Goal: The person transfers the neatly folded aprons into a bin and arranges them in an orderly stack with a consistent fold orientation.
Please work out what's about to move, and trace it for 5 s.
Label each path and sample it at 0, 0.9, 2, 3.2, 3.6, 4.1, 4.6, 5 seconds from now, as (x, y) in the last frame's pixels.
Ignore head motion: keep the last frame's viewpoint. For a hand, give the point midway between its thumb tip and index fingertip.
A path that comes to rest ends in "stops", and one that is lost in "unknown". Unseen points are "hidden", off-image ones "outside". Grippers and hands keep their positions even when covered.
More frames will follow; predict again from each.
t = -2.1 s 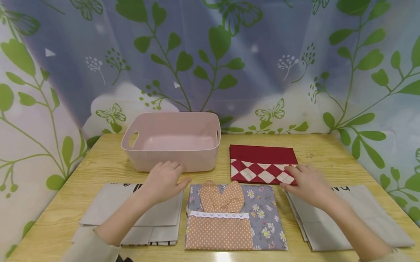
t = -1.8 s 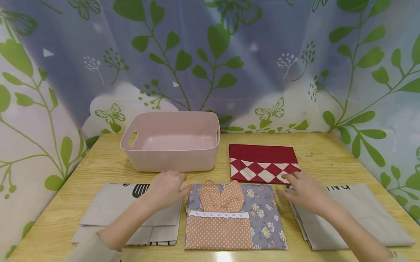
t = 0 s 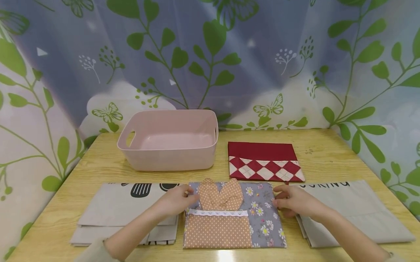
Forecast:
gray floral apron with orange polka-dot pocket: (234, 214) (235, 213) (234, 212) (233, 208) (231, 205) (230, 198) (225, 189) (220, 182)
left hand: (199, 191) (191, 181) (193, 190) (190, 186) (188, 184) (186, 178) (180, 170) (174, 164)
right hand: (269, 194) (268, 193) (268, 193) (270, 191) (271, 190) (270, 182) (266, 172) (260, 164)

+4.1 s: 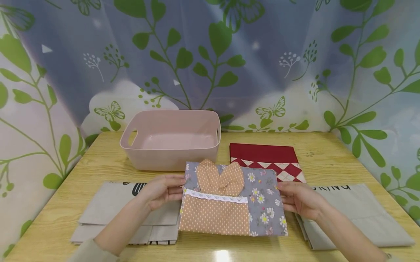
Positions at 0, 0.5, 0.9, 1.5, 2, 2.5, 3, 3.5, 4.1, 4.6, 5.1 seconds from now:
gray floral apron with orange polka-dot pocket: (232, 199) (228, 190) (223, 182) (213, 172) (205, 162) (200, 155) (195, 150) (190, 144) (186, 137) (183, 135) (180, 133)
left hand: (188, 178) (183, 170) (177, 164) (167, 156) (159, 149) (156, 143) (151, 137) (149, 132) (146, 126) (144, 122) (143, 121)
right hand: (272, 183) (269, 174) (262, 165) (254, 155) (245, 145) (240, 139) (236, 134) (231, 127) (227, 123) (223, 121) (220, 120)

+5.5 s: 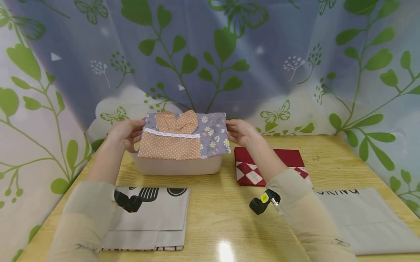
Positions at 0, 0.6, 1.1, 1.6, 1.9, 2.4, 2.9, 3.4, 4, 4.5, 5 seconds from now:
gray floral apron with orange polka-dot pocket: (184, 135) (182, 130) (179, 130) (178, 132) (184, 147) stops
left hand: (149, 123) (148, 118) (147, 117) (146, 118) (145, 118) (150, 123) (155, 130) (154, 138) (148, 143) (146, 157) (138, 169)
right hand: (224, 122) (221, 120) (216, 119) (216, 120) (217, 121) (214, 122) (208, 129) (209, 139) (209, 151) (206, 166) (197, 180)

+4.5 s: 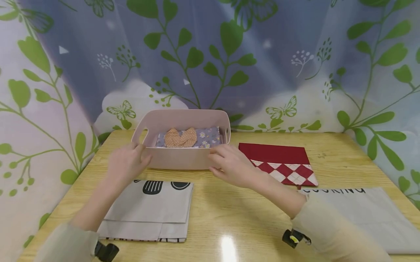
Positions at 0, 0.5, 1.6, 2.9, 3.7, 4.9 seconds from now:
white apron with black spatula print: (144, 210) (144, 210) (144, 210) (144, 210) (144, 210) (156, 200)
left hand: (150, 152) (143, 163) (116, 183) (121, 188) (121, 188) (128, 183)
right hand: (210, 161) (200, 175) (193, 192) (188, 196) (188, 194) (199, 186)

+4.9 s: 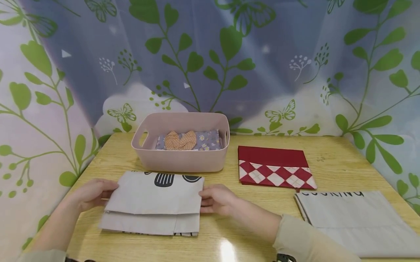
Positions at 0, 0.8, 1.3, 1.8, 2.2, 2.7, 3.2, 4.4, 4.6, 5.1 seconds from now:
white apron with black spatula print: (156, 202) (166, 199) (169, 197) (169, 194) (169, 192) (170, 188) (171, 183) (182, 163) (184, 160) (185, 149)
left hand: (127, 185) (132, 182) (134, 180) (133, 177) (133, 175) (133, 171) (132, 166) (142, 149) (143, 145) (146, 136)
right hand: (198, 188) (209, 185) (212, 182) (216, 178) (217, 177) (219, 173) (219, 168) (228, 146) (228, 143) (227, 132)

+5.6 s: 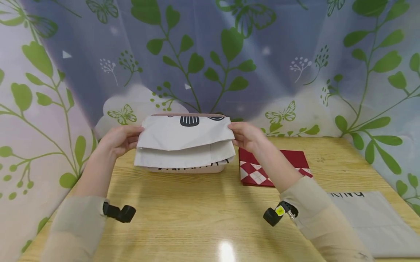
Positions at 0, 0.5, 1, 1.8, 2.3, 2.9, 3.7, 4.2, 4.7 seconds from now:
white apron with black spatula print: (185, 142) (185, 138) (185, 135) (184, 129) (185, 129) (185, 130) (185, 143) stops
left hand: (148, 129) (149, 125) (150, 121) (151, 116) (153, 116) (151, 117) (149, 120) (154, 122) (163, 122)
right hand: (227, 126) (226, 123) (226, 120) (224, 115) (224, 114) (223, 117) (222, 116) (218, 120) (217, 125)

